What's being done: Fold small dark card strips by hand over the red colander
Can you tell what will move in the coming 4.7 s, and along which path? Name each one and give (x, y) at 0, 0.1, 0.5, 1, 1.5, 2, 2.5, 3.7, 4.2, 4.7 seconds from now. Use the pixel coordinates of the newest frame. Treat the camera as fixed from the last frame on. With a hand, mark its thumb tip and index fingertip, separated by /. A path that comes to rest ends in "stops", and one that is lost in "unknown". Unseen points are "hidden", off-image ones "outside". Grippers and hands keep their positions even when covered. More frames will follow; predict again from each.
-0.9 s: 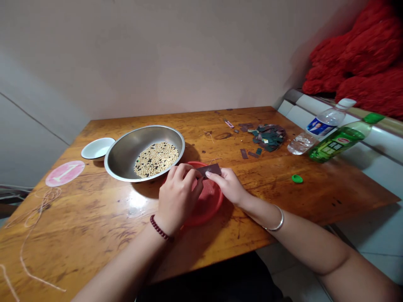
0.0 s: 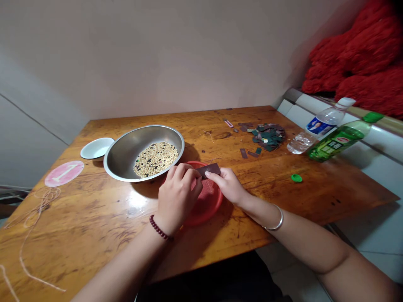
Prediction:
left hand: (198, 177)/(197, 178) (199, 178)/(197, 179) (197, 177)/(195, 179) (197, 177)/(195, 179) (195, 176)/(193, 178) (199, 180)/(197, 180) (197, 178)/(195, 179) (197, 175)/(196, 175) (198, 176)/(194, 168) (199, 176)/(198, 176)

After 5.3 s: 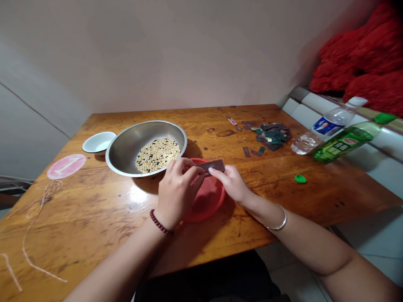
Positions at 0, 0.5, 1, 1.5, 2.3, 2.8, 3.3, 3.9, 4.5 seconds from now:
left hand: (203, 174)/(202, 174) (203, 176)/(202, 175) (203, 175)/(202, 174) (202, 176)/(202, 175) (203, 176)/(203, 175) (203, 176)/(202, 176) (200, 174)/(199, 176) (206, 181)/(204, 180) (203, 187)/(201, 190)
right hand: (208, 169)/(205, 175) (209, 169)/(208, 177) (208, 170)/(206, 177) (208, 170)/(209, 180) (208, 170)/(209, 180) (208, 171)/(206, 179) (207, 171)/(207, 179) (208, 170)/(209, 178) (212, 164)/(219, 175)

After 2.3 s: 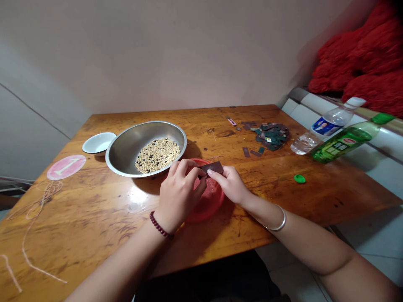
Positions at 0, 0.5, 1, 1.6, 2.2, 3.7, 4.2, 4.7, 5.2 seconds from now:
small dark brown card strip: (212, 168) (211, 169) (211, 168) (212, 168) (215, 164) (203, 172) (202, 176) stops
left hand: (203, 176)/(202, 176) (202, 176)/(201, 176) (200, 175)/(199, 176) (205, 181)/(204, 181) (203, 188)/(201, 190) (164, 171)/(156, 159) (163, 174)/(161, 168) (163, 171)/(166, 168) (163, 166)/(165, 164)
right hand: (208, 171)/(209, 180) (207, 171)/(206, 179) (207, 171)/(207, 179) (208, 170)/(209, 179) (212, 164)/(219, 175) (202, 174)/(201, 181) (201, 177)/(202, 185) (203, 178)/(205, 186) (203, 178)/(205, 185)

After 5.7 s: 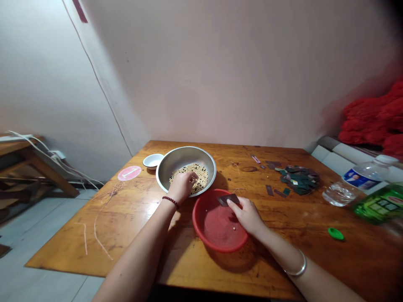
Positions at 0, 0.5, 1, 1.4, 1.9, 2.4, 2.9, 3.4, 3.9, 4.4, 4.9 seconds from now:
small dark brown card strip: (228, 200) (228, 200) (228, 200) (228, 200) (228, 200) (228, 200) (227, 200) (228, 200) (231, 197) (233, 193) (233, 193)
left hand: (195, 180)/(197, 180) (195, 179)/(198, 178) (194, 180)/(199, 174) (193, 180)/(199, 174) (196, 180)/(199, 177) (202, 180)/(196, 185) (201, 181)/(198, 183) (194, 174)/(196, 174) (216, 184)/(213, 185) (227, 196)/(222, 196) (224, 197)/(224, 198)

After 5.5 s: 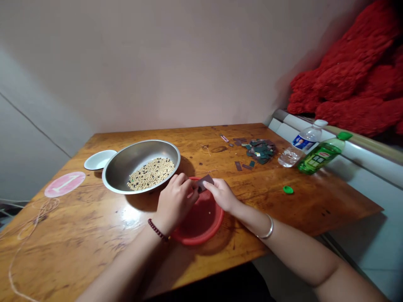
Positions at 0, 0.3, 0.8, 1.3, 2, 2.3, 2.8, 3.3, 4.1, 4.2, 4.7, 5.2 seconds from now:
left hand: (193, 188)/(192, 189) (196, 190)/(196, 190) (195, 186)/(193, 188) (196, 186)/(194, 186) (197, 186)/(196, 186) (195, 184)/(194, 184) (199, 187)/(198, 186) (199, 187)/(197, 187) (199, 189)/(198, 188) (198, 187)/(196, 187) (199, 187)/(197, 183) (206, 191)/(200, 181)
right hand: (202, 181)/(200, 190) (202, 181)/(201, 190) (202, 181)/(199, 188) (201, 182)/(201, 189) (202, 182)/(201, 187) (205, 181)/(204, 181) (204, 182)/(202, 184) (201, 185)/(196, 181) (201, 184)/(201, 173) (202, 183)/(201, 172) (202, 182)/(200, 182) (201, 185)/(197, 185)

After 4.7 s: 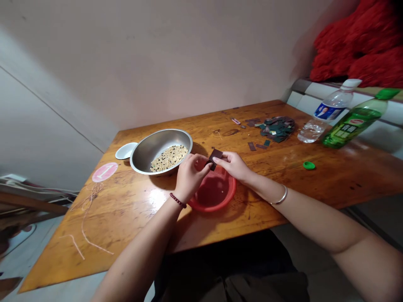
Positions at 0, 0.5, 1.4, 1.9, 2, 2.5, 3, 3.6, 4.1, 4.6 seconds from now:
right hand: (212, 159)/(210, 161) (211, 162)/(208, 163) (216, 157)/(217, 149) (214, 163)/(213, 163) (214, 164)/(213, 164) (213, 164)/(213, 165) (214, 164)/(213, 164) (213, 165)/(213, 165) (214, 166)/(214, 166) (216, 162)/(216, 163)

